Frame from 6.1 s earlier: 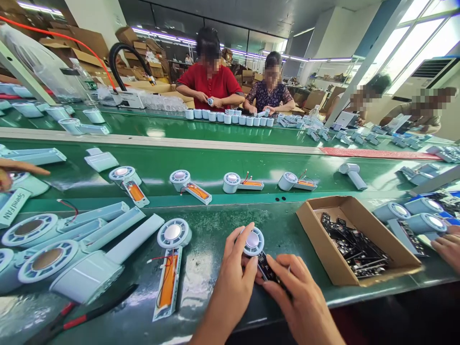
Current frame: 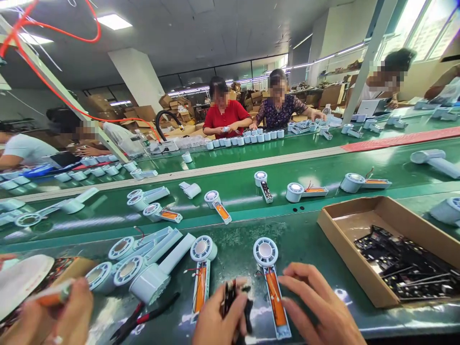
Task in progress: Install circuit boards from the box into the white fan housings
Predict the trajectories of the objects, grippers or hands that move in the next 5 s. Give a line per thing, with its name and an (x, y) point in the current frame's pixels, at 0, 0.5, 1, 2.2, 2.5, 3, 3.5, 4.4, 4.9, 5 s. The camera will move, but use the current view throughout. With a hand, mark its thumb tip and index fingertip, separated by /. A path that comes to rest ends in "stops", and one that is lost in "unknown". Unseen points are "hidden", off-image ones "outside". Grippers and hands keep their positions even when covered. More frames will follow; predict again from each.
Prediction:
white fan housing: (271, 284) (271, 284) (271, 284) (269, 279) (256, 275) stops
black circuit board: hidden (239, 279) (245, 286) (247, 287) (244, 286) (245, 286) (245, 287) (243, 290) stops
right hand: (286, 301)/(274, 283) (265, 278)/(260, 290) (262, 285)/(261, 297) (277, 264)/(267, 266) (289, 295)/(275, 293) (282, 280)/(277, 284) (257, 277)/(254, 288) (258, 293)/(259, 305) (257, 287)/(258, 301) (257, 287)/(257, 303)

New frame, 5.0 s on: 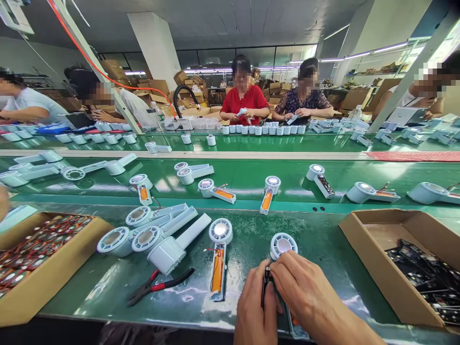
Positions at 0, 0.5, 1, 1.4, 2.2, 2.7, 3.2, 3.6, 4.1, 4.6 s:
white fan housing: (286, 264) (286, 264) (286, 264) (286, 264) (286, 264) (286, 264) (286, 264) (298, 278) (302, 281) (301, 275)
black circuit board: (266, 281) (268, 276) (271, 276) (272, 276) (280, 279) (284, 284) (289, 299) (317, 260) (310, 282) (318, 283)
right hand: (280, 278)/(279, 294) (296, 281)/(290, 266) (292, 269)/(278, 271) (289, 276)/(276, 278) (289, 277)/(279, 281) (288, 280)/(280, 291) (297, 294)/(274, 282) (313, 262)/(318, 253) (327, 290)/(304, 273) (319, 290)/(304, 291)

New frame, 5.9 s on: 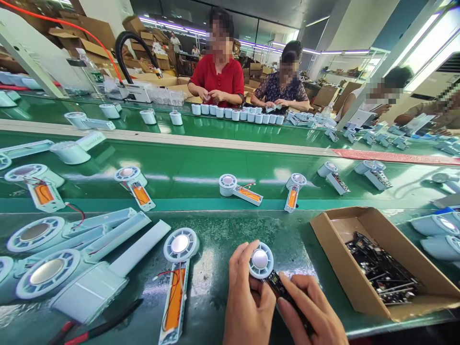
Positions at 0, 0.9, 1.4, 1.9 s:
white fan housing: (269, 278) (272, 280) (278, 287) (282, 289)
black circuit board: (280, 288) (283, 297) (289, 302) (294, 314)
left hand: (258, 281)/(257, 246) (266, 279)/(259, 243) (273, 279)/(262, 244) (273, 286)/(270, 249)
right hand: (284, 301)/(278, 277) (290, 309)/(281, 279) (300, 318)/(281, 299) (289, 305)/(282, 308)

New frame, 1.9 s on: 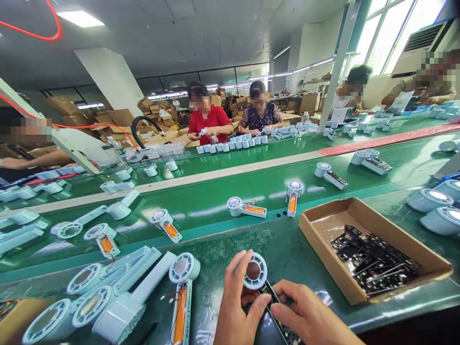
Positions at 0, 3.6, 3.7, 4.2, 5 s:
white fan housing: (265, 292) (270, 192) stops
black circuit board: (279, 314) (273, 197) stops
right hand: (270, 305)/(272, 313) (353, 223)/(336, 215) (350, 226)/(337, 216) (290, 311)/(275, 295) (267, 260)/(266, 270)

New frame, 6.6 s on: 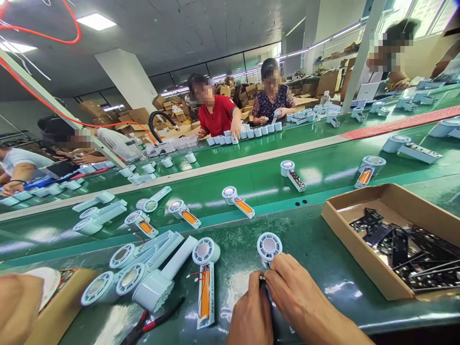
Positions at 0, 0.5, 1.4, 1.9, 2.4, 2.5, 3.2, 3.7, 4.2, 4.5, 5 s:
left hand: (258, 289)/(267, 278) (261, 291)/(269, 283) (262, 283)/(263, 273) (260, 279)/(262, 277) (262, 285)/(265, 269) (262, 287)/(264, 269) (266, 290)/(269, 269) (263, 279)/(264, 263) (265, 285)/(265, 264) (263, 288)/(263, 263) (265, 289)/(264, 262)
right hand: (272, 284)/(272, 297) (273, 283)/(272, 298) (269, 272)/(266, 284) (270, 278)/(264, 289) (271, 282)/(275, 295) (270, 282)/(275, 295) (273, 289)/(270, 298) (296, 283)/(278, 286) (274, 265)/(269, 271) (278, 274)/(266, 280) (273, 283)/(269, 290)

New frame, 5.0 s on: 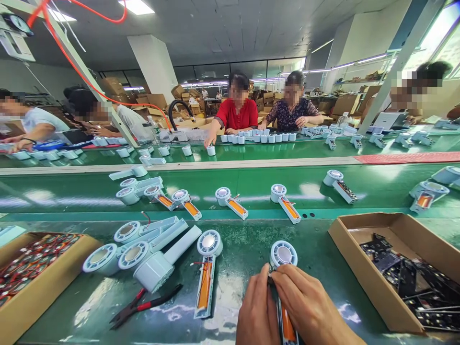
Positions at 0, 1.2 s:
left hand: (265, 293)/(267, 266) (255, 310)/(268, 268)
right hand: (278, 288)/(272, 294) (286, 282)/(269, 274)

